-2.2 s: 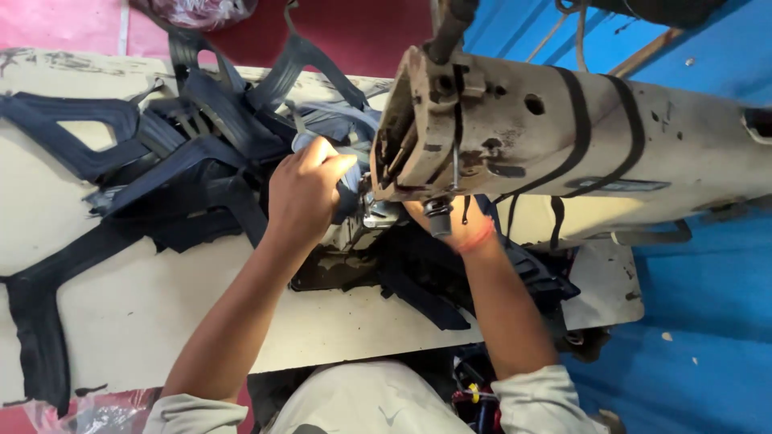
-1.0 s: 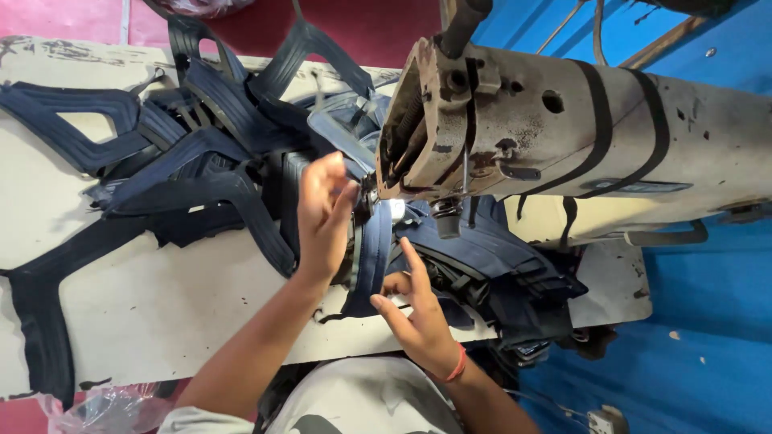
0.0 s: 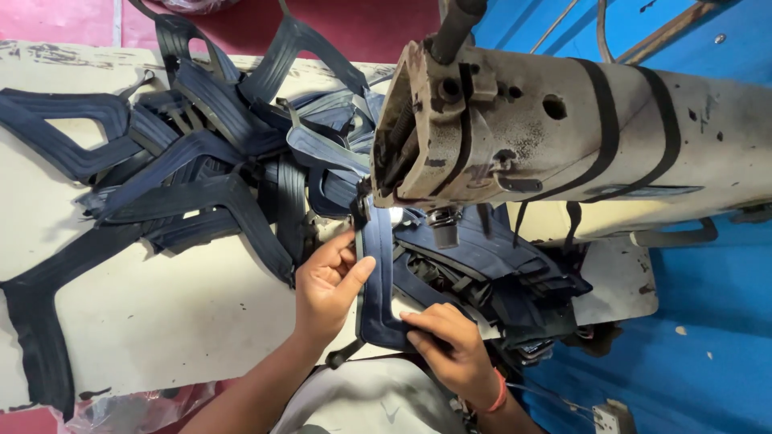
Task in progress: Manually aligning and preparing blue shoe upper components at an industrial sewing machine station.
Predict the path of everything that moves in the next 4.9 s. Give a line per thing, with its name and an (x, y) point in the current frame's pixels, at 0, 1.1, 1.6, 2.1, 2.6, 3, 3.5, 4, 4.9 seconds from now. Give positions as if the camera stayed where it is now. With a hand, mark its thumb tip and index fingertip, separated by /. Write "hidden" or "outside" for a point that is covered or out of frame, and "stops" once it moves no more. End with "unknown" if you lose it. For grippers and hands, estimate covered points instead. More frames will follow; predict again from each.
blue angled shoe upper piece: (376, 289) (372, 221) (383, 228) (373, 231) (366, 184) (354, 151) (350, 139) (350, 139) hidden
blue angled shoe upper piece: hidden hidden hidden hidden hidden hidden (413, 273) (363, 324) (368, 294)
left hand: (368, 261)/(361, 229) (361, 252)/(358, 234) (352, 204)/(356, 188) (356, 282)/(356, 267) (353, 226)/(353, 215) (348, 185)/(345, 176) (376, 272)/(374, 266) (377, 278)/(373, 232) (362, 252)/(353, 222)
right hand: (410, 336)/(403, 316) (419, 231)/(414, 217) (404, 257)/(404, 231) (382, 298)/(393, 253) (383, 275)/(392, 233) (383, 244)/(389, 210) (415, 258)/(426, 229) (375, 406)/(374, 372) (410, 346)/(402, 322)

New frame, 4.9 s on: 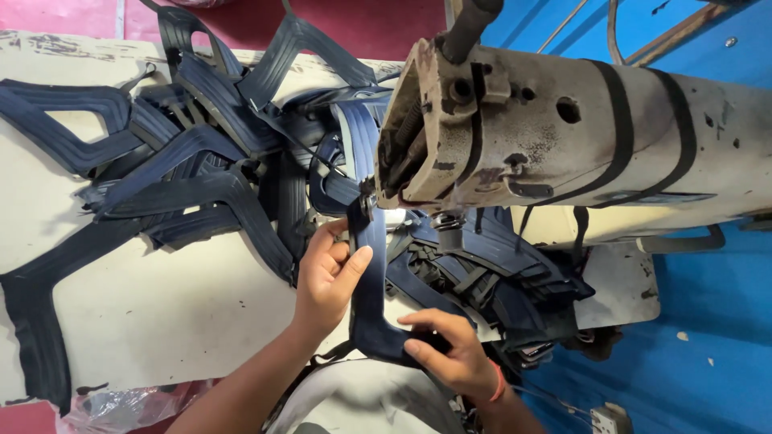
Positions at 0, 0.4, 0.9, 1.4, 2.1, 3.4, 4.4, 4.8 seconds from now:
blue angled shoe upper piece: (369, 295) (374, 266) (370, 225) (378, 222) (364, 235) (275, 177) (313, 233) (353, 284)
left hand: (363, 253)/(355, 222) (362, 292)/(362, 266) (360, 264)/(352, 232) (350, 212)/(352, 187) (350, 268)/(349, 257) (303, 194)/(291, 174) (310, 287)/(294, 257) (348, 316)/(346, 288)
right hand: (411, 348)/(403, 324) (418, 299)/(411, 275) (417, 251)/(411, 228) (406, 248)/(401, 228) (371, 312)/(384, 265) (377, 295)/(382, 269) (396, 290)/(395, 277) (393, 273)/(394, 240)

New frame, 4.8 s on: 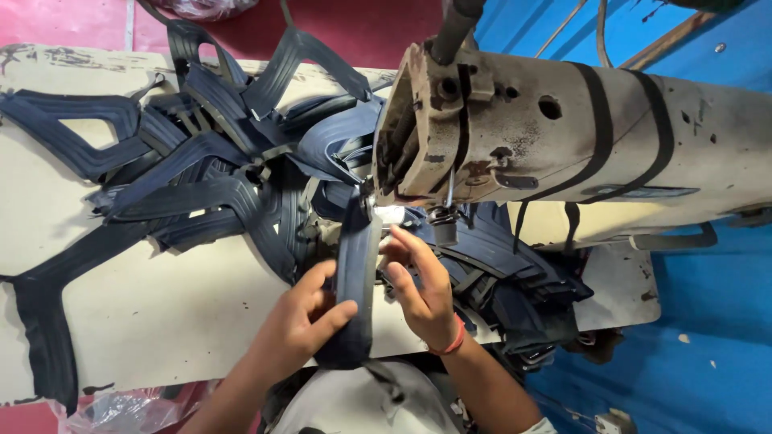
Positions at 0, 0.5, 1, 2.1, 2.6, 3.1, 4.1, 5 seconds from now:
blue angled shoe upper piece: (353, 280) (368, 260) (360, 227) (330, 219) (331, 203) (335, 203) (339, 220) (357, 211)
left hand: (349, 310)/(347, 283) (368, 318)/(360, 287) (352, 284)/(346, 249) (347, 255)/(341, 254) (347, 231)/(347, 232) (347, 227)/(354, 217) (361, 240)/(357, 243) (361, 274)/(352, 251)
right hand: (392, 267)/(393, 235) (382, 255)/(377, 221) (381, 257)/(377, 220) (397, 250)/(383, 210) (540, 269)/(547, 260) unknown

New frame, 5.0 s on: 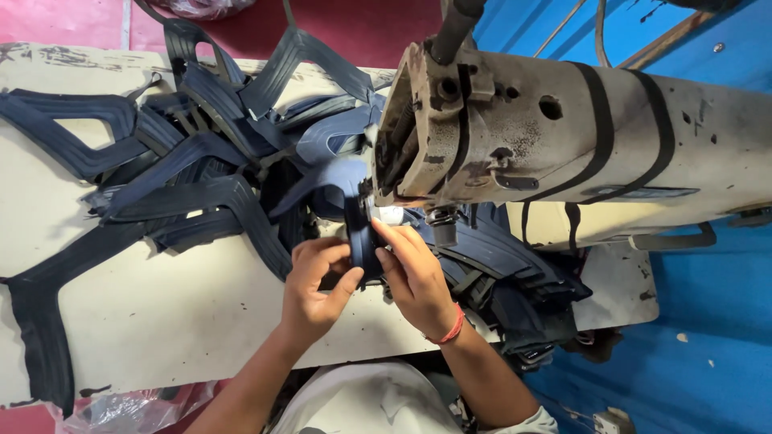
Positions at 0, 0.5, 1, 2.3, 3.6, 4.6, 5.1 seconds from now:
blue angled shoe upper piece: (353, 211) (357, 190) (310, 178) (334, 145) hidden hidden hidden
blue angled shoe upper piece: hidden hidden hidden (375, 250) (377, 229) (377, 236) (375, 220)
left hand: (357, 274)/(348, 251) (352, 226)/(353, 212) (337, 208)/(334, 198) (366, 270)/(359, 234) (365, 269)/(362, 250) (360, 249)/(358, 236) (354, 240)/(352, 229)
right hand: (381, 254)/(376, 222) (385, 255)/(376, 222) (398, 246)/(393, 219) (387, 270)/(396, 222) (418, 244)/(414, 224) (387, 268)/(393, 230) (381, 297)/(394, 252)

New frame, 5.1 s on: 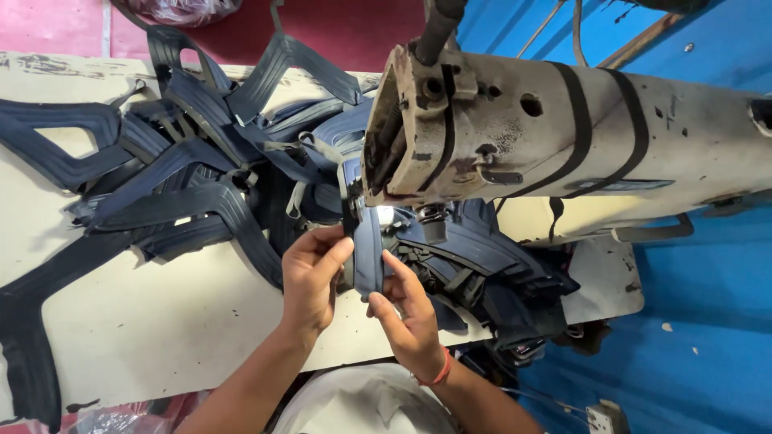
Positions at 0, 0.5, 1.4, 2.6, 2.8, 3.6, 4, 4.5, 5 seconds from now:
blue angled shoe upper piece: (365, 223) (351, 178) hidden (282, 194) (258, 192) (280, 169) (280, 169) (280, 169) hidden
blue angled shoe upper piece: hidden hidden hidden hidden hidden (420, 250) (353, 315) (345, 318) (359, 284)
tangled bunch of navy shoe uppers: (175, 175) (175, 175) (175, 175) (95, 207) (81, 191) (100, 169) stops
left hand: (345, 244)/(343, 233) (340, 197)/(337, 190) (400, 134)/(405, 118) outside (45, 214)/outside (366, 288)/(362, 263) (354, 263)/(361, 250) (343, 251)/(338, 228) (349, 273)/(341, 248)
right hand: (373, 300)/(385, 254) (379, 250)/(382, 215) (380, 331)/(377, 322) (345, 176)/(350, 156) (303, 178)/(306, 163) (405, 313)/(407, 294) (392, 379)/(381, 362) (390, 381)/(376, 360) (408, 331)/(398, 305)

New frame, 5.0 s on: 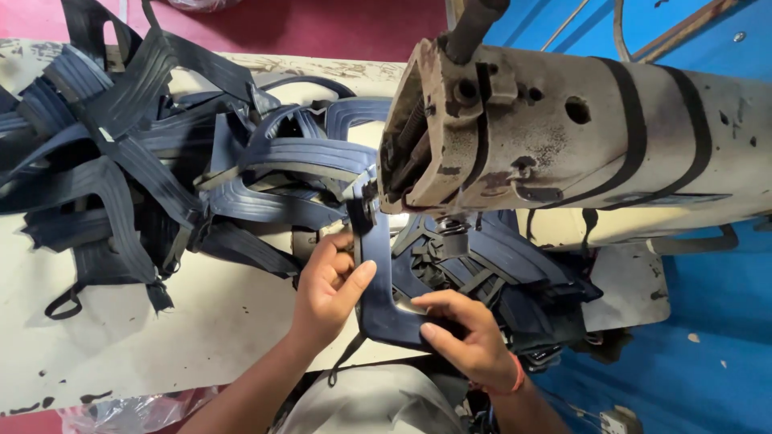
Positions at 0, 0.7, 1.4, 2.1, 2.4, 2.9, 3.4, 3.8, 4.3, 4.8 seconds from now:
blue angled shoe upper piece: (378, 283) (374, 233) (370, 232) (363, 212) (356, 185) (341, 155) (296, 259) (310, 266) (331, 260) (358, 277)
left hand: (368, 272)/(360, 245) (363, 265)/(354, 229) (353, 204)/(353, 180) (350, 233)/(351, 211) (360, 187)/(375, 185) (347, 154)/(353, 144) (324, 249)/(311, 242) (333, 248)/(322, 247) (297, 312)/(292, 301) (349, 317)/(339, 301)
right hand: (427, 333)/(417, 306) (423, 251)/(418, 229) (384, 275)/(391, 241) (378, 284)/(388, 246) (382, 267)/(388, 231) (376, 278)/(387, 233) (365, 308)/(360, 282) (374, 306)/(367, 288) (397, 298)/(392, 289) (374, 269)/(378, 228)

